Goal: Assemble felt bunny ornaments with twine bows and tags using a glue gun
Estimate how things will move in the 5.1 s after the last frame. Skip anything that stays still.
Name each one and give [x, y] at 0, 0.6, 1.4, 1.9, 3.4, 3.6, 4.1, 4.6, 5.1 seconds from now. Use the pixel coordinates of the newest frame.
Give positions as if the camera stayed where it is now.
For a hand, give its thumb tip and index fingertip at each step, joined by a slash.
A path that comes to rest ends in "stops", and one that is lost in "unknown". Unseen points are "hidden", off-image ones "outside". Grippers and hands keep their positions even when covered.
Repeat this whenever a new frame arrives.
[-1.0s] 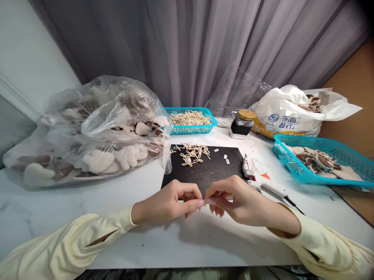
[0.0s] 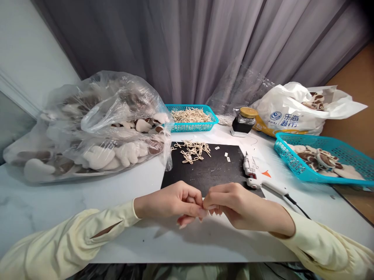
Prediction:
left hand: [208, 216]/[203, 219] [209, 214]/[202, 218] [203, 194]/[200, 206] [199, 193]/[199, 203] [200, 195]/[198, 205] [201, 191]/[200, 203] [202, 192]/[199, 203] [203, 202]/[196, 212] [203, 201]/[195, 210]
right hand: [226, 205]/[208, 218] [215, 205]/[210, 219] [206, 194]/[212, 197] [215, 188]/[209, 191] [210, 191]/[207, 199] [211, 187]/[210, 196] [208, 188]/[206, 198] [214, 202]/[208, 210] [210, 198]/[205, 208]

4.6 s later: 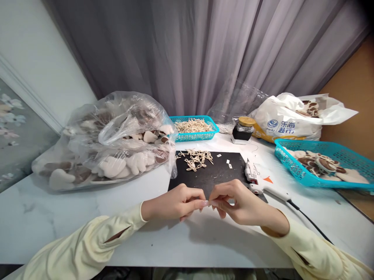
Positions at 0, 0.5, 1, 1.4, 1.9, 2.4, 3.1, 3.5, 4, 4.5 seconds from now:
left hand: [208, 205]/[202, 215] [208, 204]/[200, 213] [209, 208]/[202, 216] [210, 212]/[201, 219] [210, 217]/[201, 222] [210, 219]/[202, 226] [212, 225]/[203, 231] [213, 222]/[203, 231] [213, 219]/[202, 228] [212, 212]/[201, 222]
right hand: [217, 205]/[212, 213] [214, 201]/[210, 211] [214, 206]/[214, 215] [216, 203]/[212, 212] [216, 205]/[210, 219] [212, 208]/[212, 220] [212, 212]/[212, 225] [211, 219]/[212, 226] [212, 214]/[210, 225] [213, 209]/[213, 219]

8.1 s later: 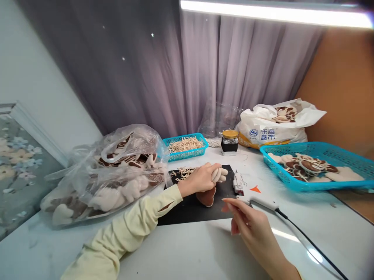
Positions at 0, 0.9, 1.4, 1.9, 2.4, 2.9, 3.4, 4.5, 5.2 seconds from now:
brown and white felt bunny: [206, 197] [206, 190] [192, 210] [189, 210] [189, 210] [189, 210] [189, 204] [193, 215] [208, 218]
thin black thread: hidden hidden hidden hidden hidden hidden [241, 149] [219, 120] [231, 192]
left hand: [216, 181]/[222, 171] [202, 161]/[203, 162] [183, 206]/[192, 199] [189, 172]/[196, 165] [189, 172]/[195, 172] [197, 181]/[207, 178] [180, 186]/[193, 189] [185, 211]/[196, 206] [205, 219]/[208, 209]
right hand: [231, 205]/[223, 205] [219, 207]/[220, 214] [215, 199]/[208, 182] [214, 183]/[207, 178] [222, 162]/[217, 163] [222, 175]/[217, 172] [239, 150]/[239, 149] [217, 112]/[220, 120] [238, 201]/[231, 204]

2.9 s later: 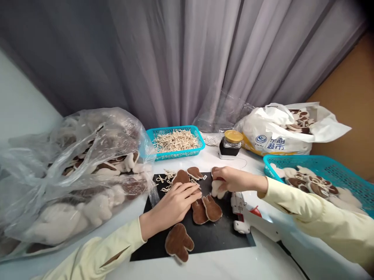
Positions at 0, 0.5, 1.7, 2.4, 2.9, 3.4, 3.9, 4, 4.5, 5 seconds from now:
brown and white felt bunny: [179, 242] [179, 236] [183, 243] [201, 246] [209, 242] [212, 241] [212, 238] [211, 238] [212, 239] [210, 245]
thin black thread: hidden [242, 156] [226, 122] [242, 241] [226, 251] [232, 226] [232, 221] stops
left hand: [191, 200]/[203, 196] [169, 218]/[187, 226] [174, 252]/[189, 246] [200, 262]/[204, 246] [209, 259]/[213, 253] [213, 262]/[217, 260] [211, 253]/[214, 257] [210, 253]/[213, 257] [209, 255]/[217, 261] [210, 250]/[215, 250]
right hand: [220, 190]/[214, 186] [240, 156]/[239, 155] [226, 111]/[228, 122] [252, 259]/[243, 264] [224, 263]/[215, 260] [221, 258]/[213, 256] [219, 252]/[211, 257] [220, 253]/[209, 256] [219, 255]/[211, 262] [223, 252]/[214, 250]

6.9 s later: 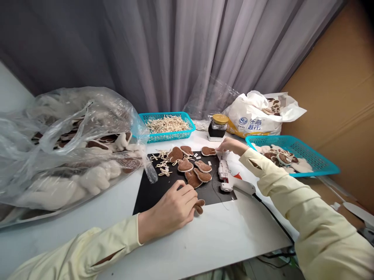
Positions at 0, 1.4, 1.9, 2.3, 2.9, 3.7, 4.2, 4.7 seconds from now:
brown and white felt bunny: [198, 205] [198, 207] [223, 212] [250, 229] [253, 251] [239, 214] [240, 216] [244, 227]
thin black thread: hidden [225, 169] [228, 222] hidden hidden [248, 228] [246, 209] [248, 207]
left hand: [194, 204]/[196, 206] [194, 205]/[197, 207] [218, 209]/[228, 213] [246, 230]/[248, 229] [246, 250]/[250, 252] [239, 218]/[245, 222] [245, 225]/[252, 225] [244, 230]/[249, 232]

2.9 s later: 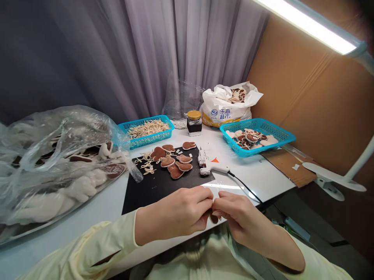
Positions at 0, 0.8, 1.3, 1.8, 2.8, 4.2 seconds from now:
brown and white felt bunny: [214, 214] [200, 188] [202, 191] [206, 198] [205, 191] [198, 169]
thin black thread: hidden [207, 198] [208, 185] [209, 183] [212, 179] hidden
left hand: [208, 214]/[212, 215] [200, 192]/[205, 193] [204, 195]/[209, 194] [206, 200]/[210, 201] [208, 198]/[211, 194] [199, 171]/[200, 172]
right hand: [232, 217]/[223, 225] [219, 206]/[210, 216] [218, 182]/[211, 186] [215, 188]/[210, 199] [224, 177]/[215, 181] [207, 174]/[202, 180]

